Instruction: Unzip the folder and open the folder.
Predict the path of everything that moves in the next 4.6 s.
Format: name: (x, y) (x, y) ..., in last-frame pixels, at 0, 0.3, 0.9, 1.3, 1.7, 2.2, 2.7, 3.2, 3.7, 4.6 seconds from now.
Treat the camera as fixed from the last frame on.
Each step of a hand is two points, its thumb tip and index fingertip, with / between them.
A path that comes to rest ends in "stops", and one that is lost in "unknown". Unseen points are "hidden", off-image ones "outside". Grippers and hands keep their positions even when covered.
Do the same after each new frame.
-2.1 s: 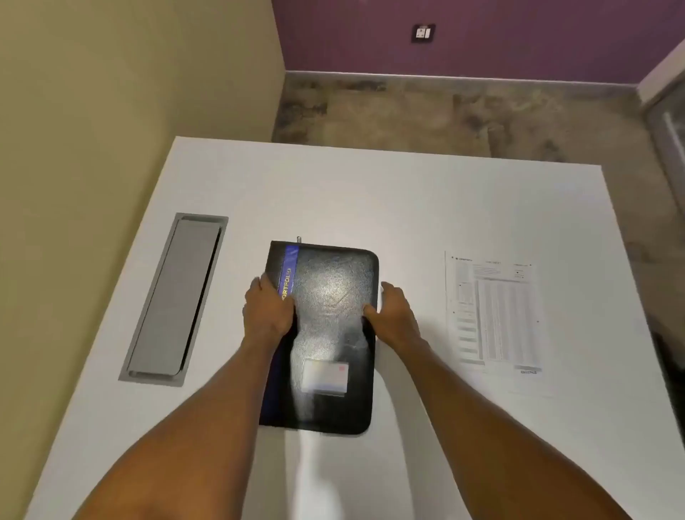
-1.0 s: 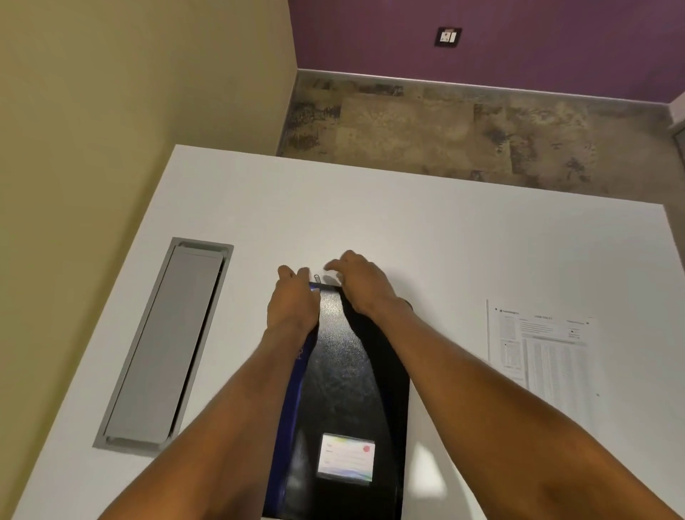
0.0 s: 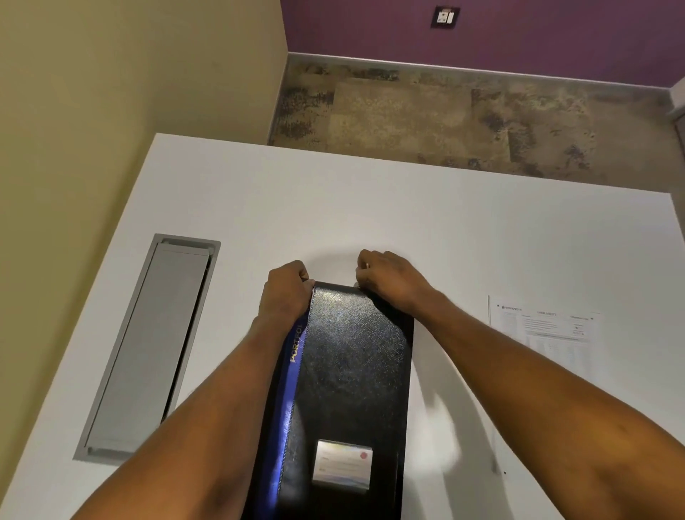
black zip portfolio folder: (332, 395) (338, 401) (336, 403) (341, 409) (342, 409) (344, 404) (345, 410) (351, 428) (345, 433) (362, 432)
left hand: (311, 281)/(305, 285) (321, 283)/(316, 286) (295, 289)/(307, 291) (397, 293)/(396, 288) (404, 308)/(409, 311) (410, 302)/(408, 300) (415, 318)/(409, 299) outside/(428, 451) outside/(408, 485) outside/(445, 466)
right hand: (362, 282)/(366, 280) (393, 294)/(393, 299) (425, 318)/(423, 320) (424, 330)/(419, 334) (426, 330)/(421, 330) (425, 387)/(422, 381) (428, 481)/(421, 476) (430, 476)/(426, 480) outside outside

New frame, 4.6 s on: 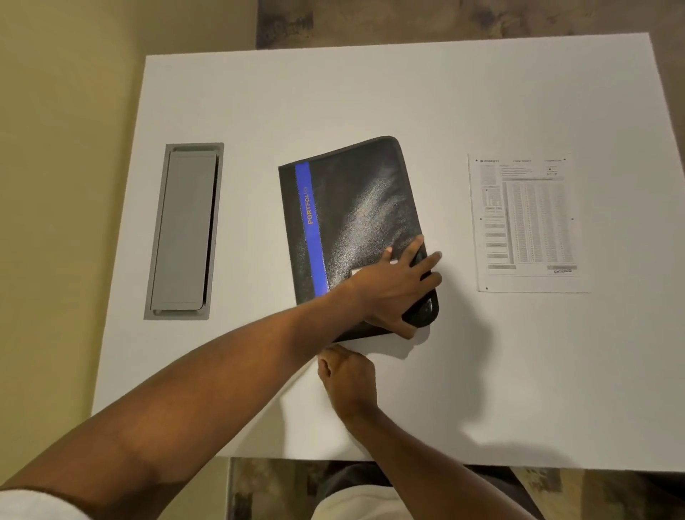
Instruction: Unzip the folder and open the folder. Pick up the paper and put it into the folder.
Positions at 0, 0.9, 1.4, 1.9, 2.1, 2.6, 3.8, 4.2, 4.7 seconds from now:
black zip portfolio folder: (358, 241) (342, 244) (297, 254) stops
left hand: (416, 332)/(431, 273) (346, 278)/(346, 240) (181, 278)/(179, 227) (175, 299)/(163, 286) (215, 312)/(185, 296) (218, 321)/(196, 309) (504, 234)/(477, 216) (503, 223)/(477, 213) (503, 216)/(500, 216)
right hand: (319, 362)/(326, 365) (399, 326)/(396, 289) (406, 369)/(405, 326) (416, 376)/(410, 329) (417, 376)/(410, 328) (425, 350)/(415, 316) (585, 223)/(598, 207) (575, 231)/(587, 216) (570, 233)/(586, 218)

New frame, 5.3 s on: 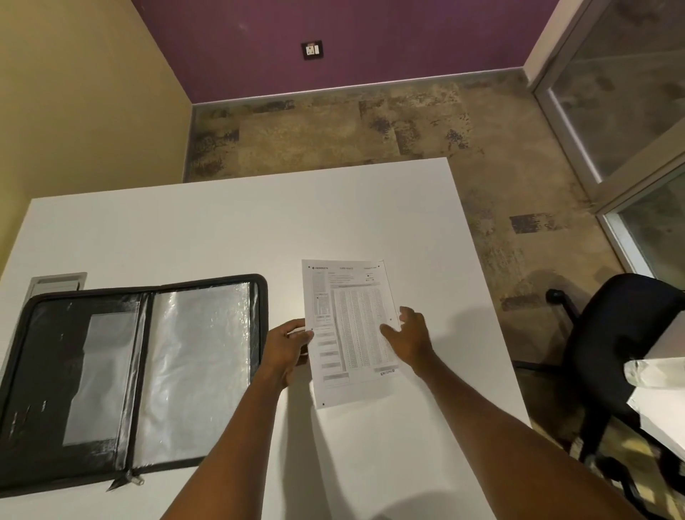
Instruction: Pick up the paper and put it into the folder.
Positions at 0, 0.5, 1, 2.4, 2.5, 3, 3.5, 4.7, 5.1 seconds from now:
printed white paper sheets: (351, 329) (347, 337) (340, 314) (226, 321) (216, 319) (205, 309) (200, 288) (135, 226) (146, 234)
left hand: (312, 337)/(317, 328) (295, 340)/(302, 327) (313, 319)/(311, 305) (207, 327)/(210, 313) (192, 325)/(196, 312) (155, 299)/(160, 301) (150, 298)/(159, 301) (183, 309)/(189, 303) (199, 307)/(206, 302)
right hand: (379, 328)/(400, 312) (375, 322)/(370, 307) (372, 316)/(371, 305) (254, 315)/(254, 298) (242, 311)/(244, 296) (228, 301)/(228, 303) (223, 286)/(228, 276) (161, 219)/(168, 210) (168, 226)/(175, 219)

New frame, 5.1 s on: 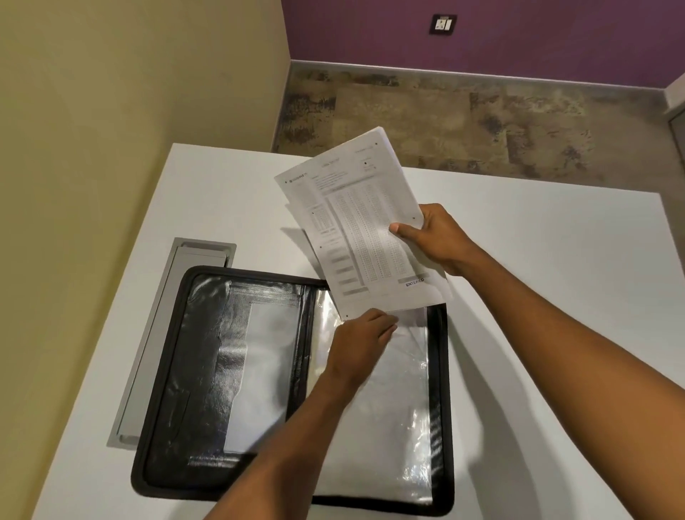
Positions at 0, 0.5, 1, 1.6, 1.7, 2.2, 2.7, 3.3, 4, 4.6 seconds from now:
printed white paper sheets: (362, 228) (361, 222) (360, 221) (361, 243) (362, 244) (363, 251) (366, 259) (369, 272) (369, 308) (367, 360)
left hand: (392, 325)/(396, 318) (414, 316)/(420, 313) (417, 312)/(423, 315) (418, 321)/(429, 312) (418, 324)/(430, 314) (412, 323)/(423, 295) (418, 319)/(432, 314) (426, 298)/(432, 292) (423, 301)/(431, 297) (425, 305)/(434, 306)
right hand: (392, 225)/(389, 216) (388, 216)/(383, 206) (385, 217)/(381, 207) (385, 237)/(382, 231) (386, 239)/(383, 235) (384, 242)/(382, 237) (384, 249)/(388, 247) (411, 257)/(422, 267) (414, 243)/(414, 242) (418, 293)/(411, 288)

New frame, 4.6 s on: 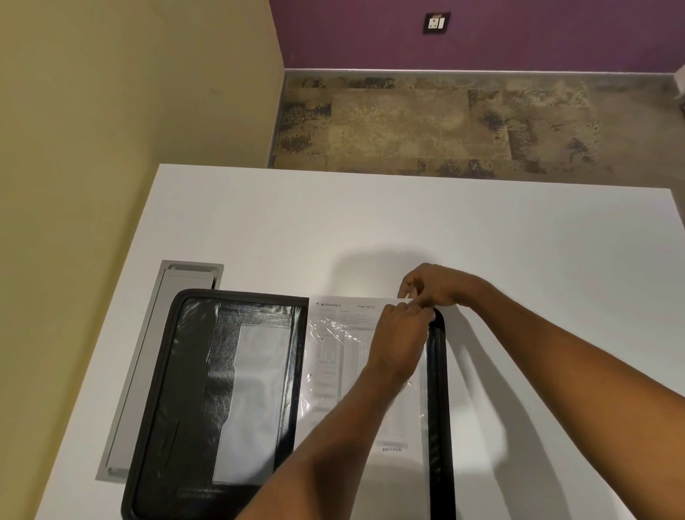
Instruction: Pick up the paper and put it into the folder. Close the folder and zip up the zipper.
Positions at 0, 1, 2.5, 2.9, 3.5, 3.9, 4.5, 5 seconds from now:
black zip portfolio folder: (295, 407) (295, 407) (295, 407) (295, 407) (295, 407) (295, 407) (305, 421) (367, 454)
printed white paper sheets: (362, 381) (362, 414) (364, 426) stops
left hand: (419, 323)/(428, 323) (419, 324)/(424, 327) (342, 317)/(343, 322) (345, 314)/(344, 316) (325, 363)/(327, 335) (220, 357)/(192, 331) (179, 379)/(155, 374) (227, 409)/(213, 427)
right hand: (411, 309)/(405, 303) (389, 279)/(408, 326) (414, 325)/(418, 332) (417, 326)/(419, 334) (431, 357)/(436, 334) (383, 456)/(398, 410) (416, 484)/(428, 433) (491, 514)/(496, 458)

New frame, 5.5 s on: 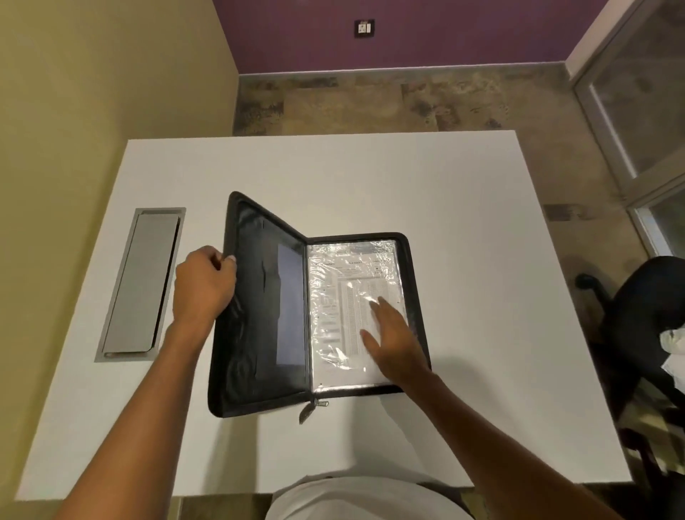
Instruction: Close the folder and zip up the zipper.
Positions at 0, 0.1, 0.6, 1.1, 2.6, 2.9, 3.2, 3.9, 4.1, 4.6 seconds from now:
black zip portfolio folder: (310, 315) (320, 313) (365, 312) (367, 309) (369, 312) stops
left hand: (230, 255)/(228, 271) (259, 252)/(257, 263) (360, 311)/(359, 275) (372, 350)/(375, 305) (320, 407)/(314, 420) (324, 416)/(323, 424) (325, 409)/(321, 423) (319, 413)/(320, 418) (319, 412)/(319, 417) (355, 416)/(357, 387)
right hand: (364, 331)/(373, 305) (336, 320)/(344, 294) (383, 325)/(386, 288) (417, 347)/(423, 322) (334, 418)/(337, 408) (336, 409)/(337, 412) (333, 412)/(336, 413) (371, 422)/(374, 424) (412, 404)/(412, 411) (447, 385)/(444, 389)

